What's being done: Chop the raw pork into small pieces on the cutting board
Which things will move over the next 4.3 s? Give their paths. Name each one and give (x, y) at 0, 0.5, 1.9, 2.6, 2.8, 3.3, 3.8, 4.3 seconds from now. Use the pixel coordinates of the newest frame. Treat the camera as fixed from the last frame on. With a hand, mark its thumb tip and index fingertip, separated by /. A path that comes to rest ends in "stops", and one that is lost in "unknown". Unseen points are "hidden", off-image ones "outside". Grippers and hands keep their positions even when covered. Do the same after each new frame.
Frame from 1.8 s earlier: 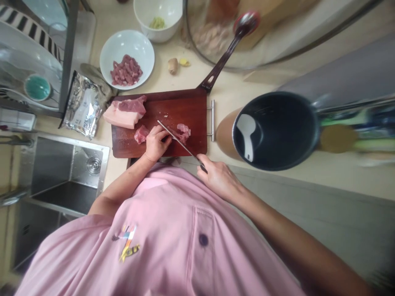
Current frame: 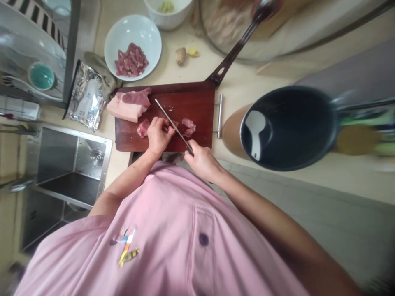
kitchen cleaver with black handle: (175, 127) (184, 131) (192, 132) stops
left hand: (171, 126)/(168, 127) (167, 128)/(165, 126) (161, 127)/(164, 123) (171, 126)/(168, 122) (165, 128)/(166, 124) (173, 125)/(175, 128) (169, 127)/(170, 126) (174, 124)/(174, 121)
right hand: (190, 154)/(186, 151) (195, 156)/(191, 153) (200, 157)/(201, 158) (199, 157)/(198, 156) stops

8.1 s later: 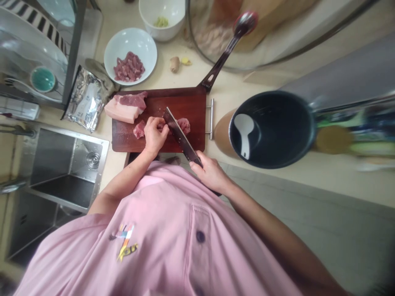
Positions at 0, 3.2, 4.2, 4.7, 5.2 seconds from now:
kitchen cleaver with black handle: (183, 138) (181, 119) (184, 135) (179, 137) (172, 142)
small chunk of raw pork: (139, 130) (139, 130) (143, 130) (161, 128) (157, 135)
left hand: (164, 126)/(164, 124) (157, 128)/(162, 124) (145, 137)/(145, 126) (162, 135)/(162, 130) (164, 134)/(162, 131)
right hand: (191, 163)/(192, 163) (184, 142)/(183, 139) (193, 158)/(193, 158) (190, 161)/(187, 155) (192, 166)/(187, 156)

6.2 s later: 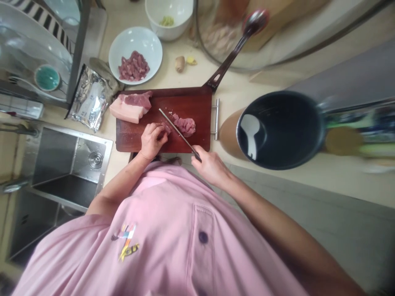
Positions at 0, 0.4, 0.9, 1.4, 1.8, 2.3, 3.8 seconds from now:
kitchen cleaver with black handle: (180, 134) (178, 144) (166, 133) (179, 136) (170, 137) (170, 136) (177, 142)

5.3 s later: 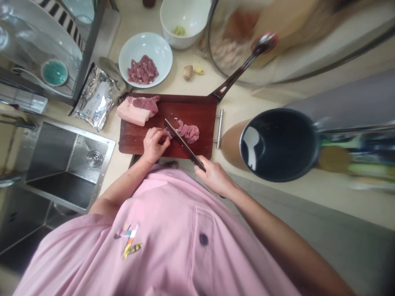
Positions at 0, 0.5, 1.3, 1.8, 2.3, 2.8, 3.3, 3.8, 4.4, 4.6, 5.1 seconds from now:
kitchen cleaver with black handle: (184, 144) (183, 152) (181, 150) (180, 149) (175, 143) (183, 151) (181, 150) (169, 137) (186, 140) (187, 136) (190, 135)
right hand: (197, 168)/(193, 163) (199, 174)/(194, 166) (193, 167)/(190, 160) (199, 172)/(194, 165) (192, 165)/(188, 159) (202, 174)/(196, 167) (192, 167)/(187, 163) (188, 163)/(184, 158) (199, 164)/(196, 163) (197, 160)/(195, 160) (200, 161)/(196, 153)

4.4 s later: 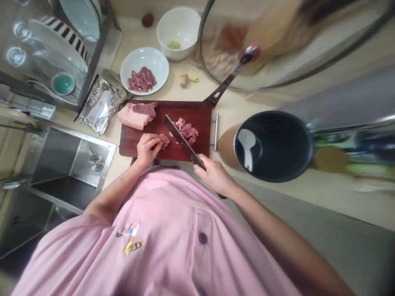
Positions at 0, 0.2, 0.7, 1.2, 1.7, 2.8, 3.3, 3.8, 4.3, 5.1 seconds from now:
kitchen cleaver with black handle: (183, 142) (184, 138) (187, 137) (183, 141) (179, 145) (181, 151) (177, 147) (175, 140) (184, 139) (188, 149)
left hand: (162, 142)/(162, 141) (171, 135)/(170, 135) (171, 136)/(170, 136) (170, 136)/(169, 136) (171, 136)/(168, 137) (172, 136)/(165, 137) (171, 136)/(165, 138) (169, 137)/(165, 137) (157, 135)/(156, 136) (173, 139)/(175, 136)
right hand: (196, 165)/(194, 164) (195, 161)/(193, 162) (197, 162)/(193, 155) (194, 164)/(190, 158) (192, 166)/(190, 158) (197, 175)/(194, 166) (192, 169)/(189, 163) (189, 164)/(185, 161) (196, 162)/(192, 159) (199, 172)/(195, 166)

